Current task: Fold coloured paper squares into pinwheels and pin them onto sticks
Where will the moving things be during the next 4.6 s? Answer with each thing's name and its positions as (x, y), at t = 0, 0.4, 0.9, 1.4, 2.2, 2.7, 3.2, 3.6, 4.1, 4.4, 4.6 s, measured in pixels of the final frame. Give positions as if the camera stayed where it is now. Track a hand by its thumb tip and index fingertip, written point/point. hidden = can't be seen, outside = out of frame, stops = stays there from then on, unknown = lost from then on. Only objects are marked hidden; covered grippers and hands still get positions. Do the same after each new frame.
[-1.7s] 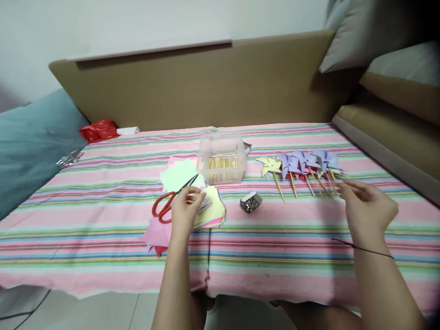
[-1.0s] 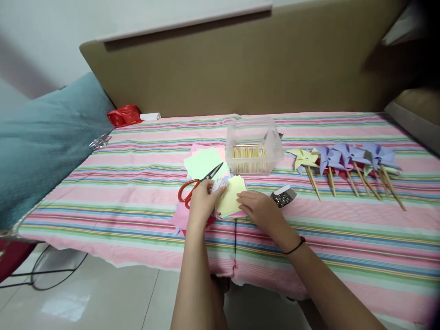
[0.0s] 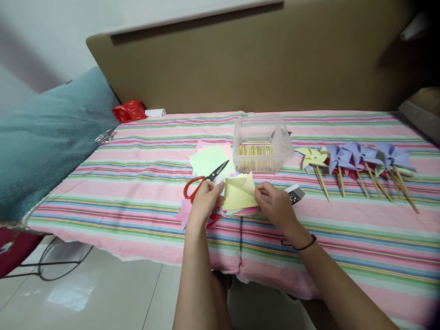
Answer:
yellow paper square (pinwheel): (240, 193) (280, 171) (284, 174) (284, 177) (277, 178) (280, 193) (272, 188) (275, 189) (269, 186) (270, 186) (273, 188)
small white box: (219, 187) (235, 188) (239, 189) (245, 188) hidden hidden hidden hidden hidden hidden hidden
left hand: (225, 181)/(217, 188) (238, 192)/(232, 187) (243, 196)/(237, 183) (247, 195)/(241, 181) (263, 172)/(267, 179) (266, 167)/(276, 173) (283, 182)/(272, 175) (283, 181)/(272, 177) (282, 183)/(268, 172) (283, 184)/(269, 173) (286, 186)/(272, 176)
right hand: (257, 191)/(256, 195) (299, 178)/(296, 182) (316, 178)/(311, 181) (317, 179)/(311, 181) (308, 183)/(309, 183) (314, 186)/(312, 194) (310, 180)/(304, 176) (304, 183)/(304, 190) (308, 186)/(302, 179) (298, 193)/(293, 193) (299, 188)/(294, 192)

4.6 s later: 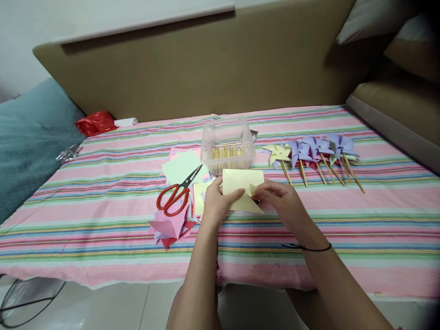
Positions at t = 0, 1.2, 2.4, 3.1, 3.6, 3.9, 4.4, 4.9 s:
yellow paper square (pinwheel): (243, 190) (241, 186) (248, 205) (247, 207) (248, 208) (248, 207) (250, 195) (248, 194)
left hand: (247, 189)/(237, 180) (246, 185)/(235, 176) (244, 193)/(245, 195) (248, 199)/(239, 195) (249, 201)/(240, 197) (249, 200)/(240, 197) (245, 191)/(229, 174) (251, 190)/(233, 181)
right hand: (256, 189)/(255, 193) (251, 188)/(262, 171) (250, 201)/(256, 180) (249, 204)/(253, 180) (248, 205)/(252, 181) (248, 204)/(253, 182) (255, 191)/(264, 176) (252, 190)/(262, 175)

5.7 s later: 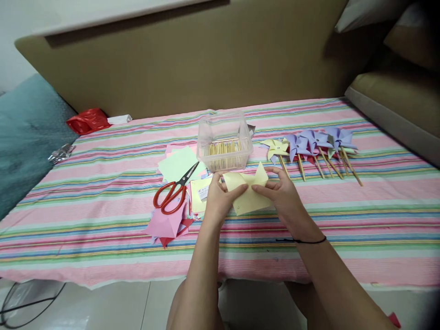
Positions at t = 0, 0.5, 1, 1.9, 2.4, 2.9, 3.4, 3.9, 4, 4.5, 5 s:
yellow paper square (pinwheel): (248, 191) (264, 179) (265, 179) (259, 183) (249, 190) (252, 186) (250, 188) (250, 189) stops
left hand: (249, 184)/(233, 176) (254, 197)/(251, 190) (243, 192)/(243, 193) (155, 218)/(153, 221) (206, 183)/(207, 187) (237, 181)/(233, 177) (247, 185)/(233, 184) (251, 184)/(225, 181) stops
right hand: (253, 184)/(265, 170) (268, 174)/(286, 166) (268, 174)/(286, 166) (260, 180)/(279, 169) (252, 184)/(266, 172) (256, 180)/(270, 170) (254, 182)/(268, 171) (252, 184)/(264, 171) stops

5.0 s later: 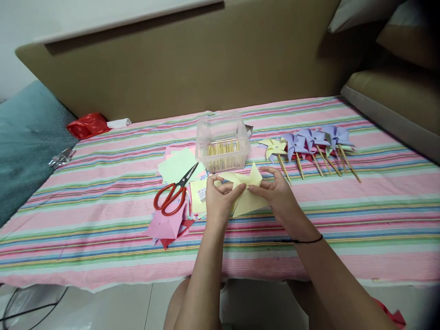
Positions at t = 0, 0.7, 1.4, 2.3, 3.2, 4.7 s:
yellow paper square (pinwheel): (246, 189) (246, 190) (232, 185) (229, 181) (242, 181) (252, 184)
left hand: (247, 182)/(221, 180) (247, 186)/(224, 179) (231, 181)/(211, 176) (228, 176)/(207, 178) (242, 178)/(216, 179) (247, 186)/(227, 177)
right hand: (249, 184)/(261, 170) (249, 186)/(260, 169) (258, 175)/(259, 163) (240, 189)/(239, 187) (246, 182)/(255, 180) (254, 186)/(267, 164)

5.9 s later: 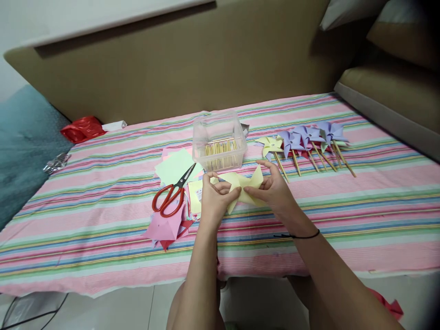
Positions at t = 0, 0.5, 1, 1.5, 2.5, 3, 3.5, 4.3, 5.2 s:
yellow paper square (pinwheel): (243, 187) (208, 181) (212, 181) (214, 181) (213, 180) (227, 179) (237, 179) (240, 180) (244, 180)
metal thumbtack: hidden hidden hidden hidden hidden (267, 201) (266, 195) (263, 182) (247, 184)
left hand: (243, 187)/(218, 178) (206, 179)/(183, 178) (210, 179)/(187, 178) (212, 179)/(189, 178) (210, 179)/(187, 177) (225, 177)/(201, 175) (237, 178)/(212, 174) (239, 181)/(214, 177) (246, 182)/(218, 177)
right hand: (244, 188)/(255, 163) (259, 181)/(259, 186) (253, 186)/(251, 192) (254, 182)/(252, 189) (264, 183)/(262, 187) (272, 192)/(269, 197) unknown

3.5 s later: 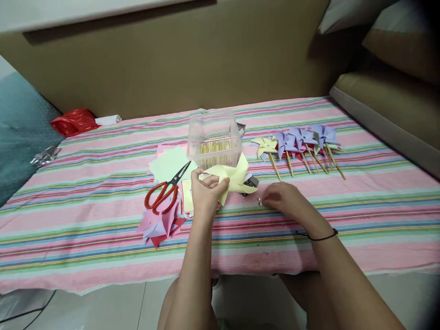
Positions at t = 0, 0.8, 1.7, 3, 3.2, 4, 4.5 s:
yellow paper square (pinwheel): (230, 179) (233, 180) (237, 180) (241, 182) stops
metal thumbtack: (258, 195) (256, 182) (240, 183) hidden hidden (241, 185) (240, 183)
left hand: (230, 178)/(206, 173) (232, 180)/(208, 175) (239, 182)/(212, 175) (241, 184)/(214, 175) stops

